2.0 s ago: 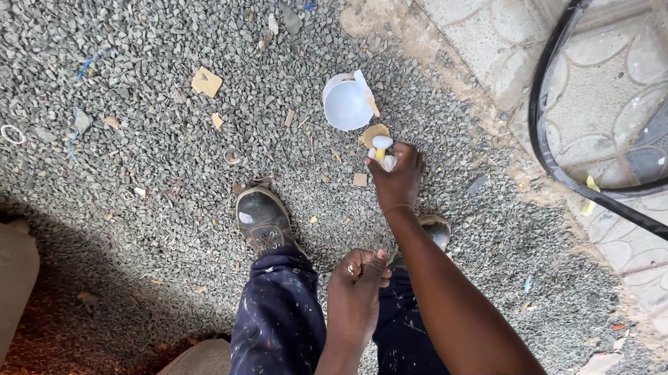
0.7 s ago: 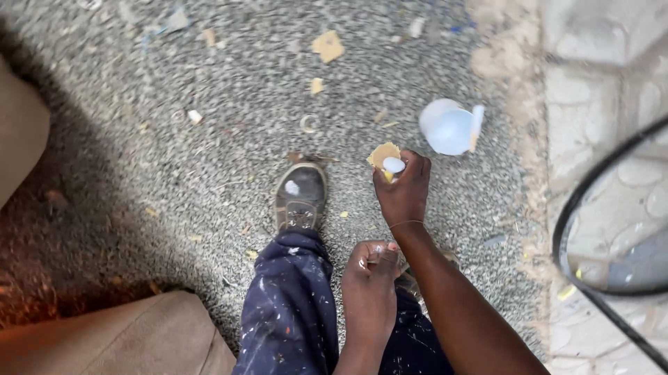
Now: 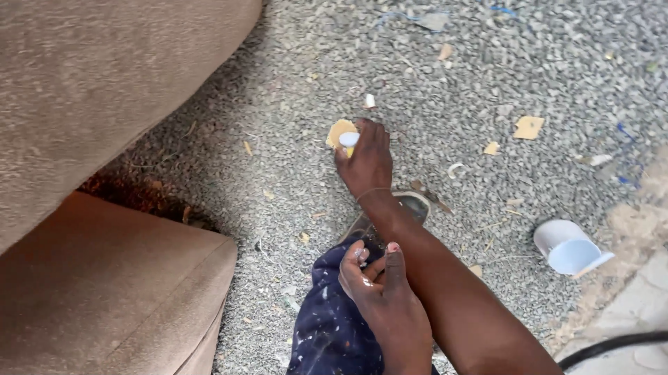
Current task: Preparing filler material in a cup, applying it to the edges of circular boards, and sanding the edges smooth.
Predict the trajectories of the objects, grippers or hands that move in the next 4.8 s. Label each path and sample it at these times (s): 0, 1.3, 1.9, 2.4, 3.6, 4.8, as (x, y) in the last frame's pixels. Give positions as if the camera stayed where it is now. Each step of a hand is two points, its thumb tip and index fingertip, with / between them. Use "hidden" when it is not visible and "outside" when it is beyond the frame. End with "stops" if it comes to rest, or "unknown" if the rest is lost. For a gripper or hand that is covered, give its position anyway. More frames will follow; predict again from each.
small yellow-and-white bottle with cardboard scrap: (345, 139) (332, 144) stops
white plastic cup with stirring stick: (569, 248) (569, 248) (573, 245) (434, 169) (360, 110) (360, 110)
left hand: (387, 247)/(370, 245) (544, 354)/(529, 340) (526, 341)/(519, 337) (453, 273)/(436, 265) (447, 264)/(433, 258) outside
right hand: (341, 149)/(357, 125) (539, 271)/(580, 286) (551, 243)/(615, 259) (414, 187)/(467, 151) (416, 220)/(425, 235) outside

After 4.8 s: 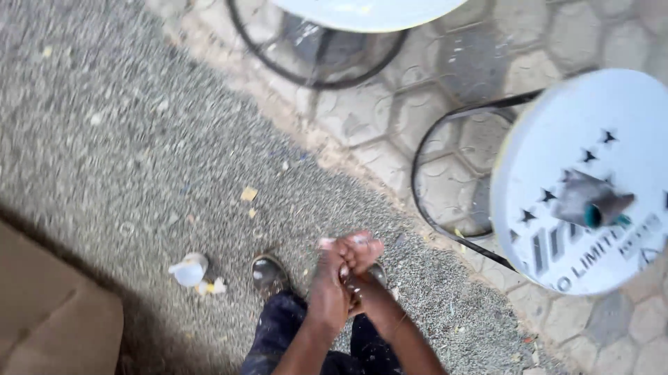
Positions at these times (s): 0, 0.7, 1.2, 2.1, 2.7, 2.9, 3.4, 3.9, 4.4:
folded grey sandpaper sheet: (577, 198) (577, 198) (582, 191) (524, 165) (426, 143) (420, 136) (414, 33) (415, 15) (363, 43)
left hand: (328, 242)/(368, 236) (514, 220)/(516, 235) (563, 203)/(553, 213) (548, 143)/(531, 157) (428, 19)/(433, 0) (413, 11)/outside outside outside outside
right hand: (341, 273)/(333, 275) (588, 206)/(584, 189) (599, 188)/(599, 179) (562, 166)/(522, 158) (436, 172)/(440, 132) (423, 133)/(424, 134) (426, 13)/(420, 21) outside/(410, 4) (382, 55)/(364, 61)

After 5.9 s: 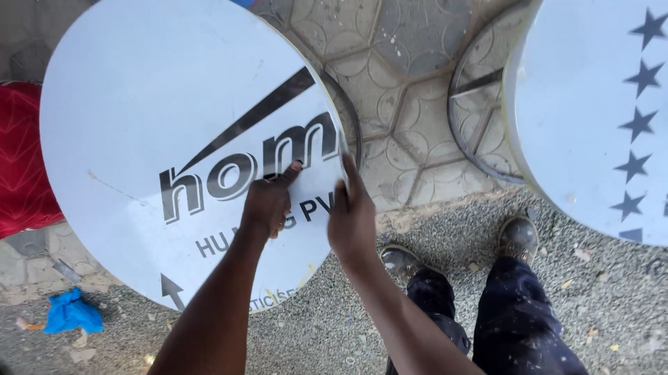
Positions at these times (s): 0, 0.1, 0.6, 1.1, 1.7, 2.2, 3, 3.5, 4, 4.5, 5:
folded grey sandpaper sheet: (343, 167) (348, 222) (344, 203) (349, 192) (317, 84) (283, 44) (323, 78) (328, 105) (321, 96) (314, 77) (310, 63)
left hand: (297, 160)/(290, 207) (295, 160)/(290, 208) (279, 160)/(282, 211) (280, 161)/(283, 208) (280, 151)/(273, 210) (255, 86)/(235, 125) (243, 66)/(209, 107) (249, 79)/(212, 120) (250, 82)/(212, 121) (240, 73)/(218, 121) (228, 67)/(213, 111)
right hand: (343, 180)/(348, 152) (330, 220)/(329, 212) (341, 191)/(340, 196) (343, 194)/(347, 191) (315, 90)/(309, 69) (283, 48)/(277, 33) (329, 88)/(331, 107) (328, 116)/(322, 110) (322, 115)/(320, 94) (320, 95)/(318, 70) (310, 70)/(312, 65)

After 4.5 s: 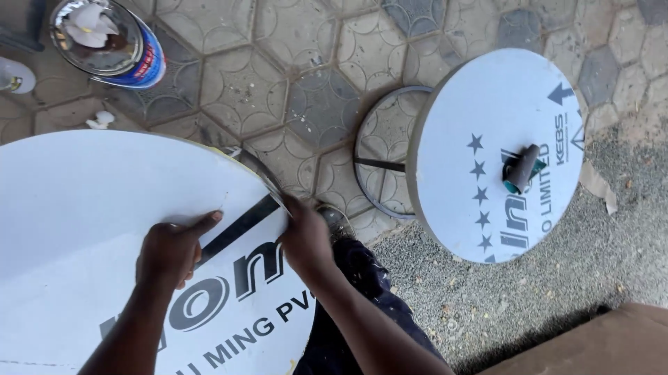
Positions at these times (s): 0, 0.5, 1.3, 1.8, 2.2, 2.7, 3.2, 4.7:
folded grey sandpaper sheet: (281, 202) (278, 192) (258, 164) (234, 152) (263, 163) (244, 145) (163, 123) (192, 69)
left hand: (214, 213)/(198, 263) (208, 215)/(198, 259) (203, 215)/(201, 254) (196, 211)/(193, 247) (169, 188)/(181, 240) (164, 192)/(186, 225) (103, 183)/(119, 216) (119, 190)/(152, 210)
right hand: (292, 219)/(281, 193) (282, 203)/(275, 190) (264, 169)/(260, 166) (237, 156)/(233, 151) (266, 172)/(267, 168) (242, 152)/(253, 156) (163, 127)/(163, 127) (187, 41)/(189, 53)

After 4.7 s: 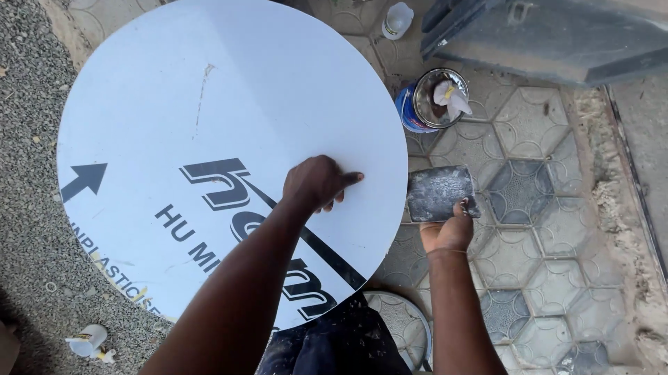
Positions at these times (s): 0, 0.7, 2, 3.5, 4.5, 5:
folded grey sandpaper sheet: (440, 194) (445, 334) (365, 294) (440, 192) (443, 187) (432, 141)
left hand: (360, 178)/(344, 200) (400, 319)/(398, 316) (336, 270)/(334, 286) (376, 160)/(355, 185) (368, 163)/(346, 189) (355, 133)/(337, 170)
right hand: (463, 196)/(451, 190) (455, 333)/(449, 334) (380, 293)/(376, 284) (442, 198)/(433, 198) (447, 204)/(436, 205) (436, 149)/(427, 144)

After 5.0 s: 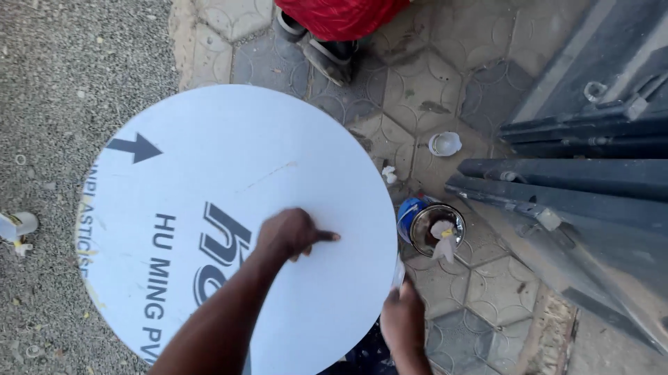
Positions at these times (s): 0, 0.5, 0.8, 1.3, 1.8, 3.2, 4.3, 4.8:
folded grey sandpaper sheet: (399, 276) (399, 234) (366, 155) (336, 118) (363, 142) (358, 130) (278, 95) (256, 89)
left hand: (341, 237)/(307, 256) (332, 192)/(311, 222) (334, 192)/(310, 223) (329, 194)/(310, 223) (330, 197)/(310, 222) (233, 152)/(249, 194) (237, 156)/(247, 194) (256, 169)/(261, 199)
right hand: (397, 286)/(395, 274) (402, 240)/(394, 229) (371, 170)/(368, 152) (340, 134)/(330, 103) (371, 157)/(366, 160) (357, 138)/(360, 131) (279, 100)/(273, 84) (263, 98)/(252, 79)

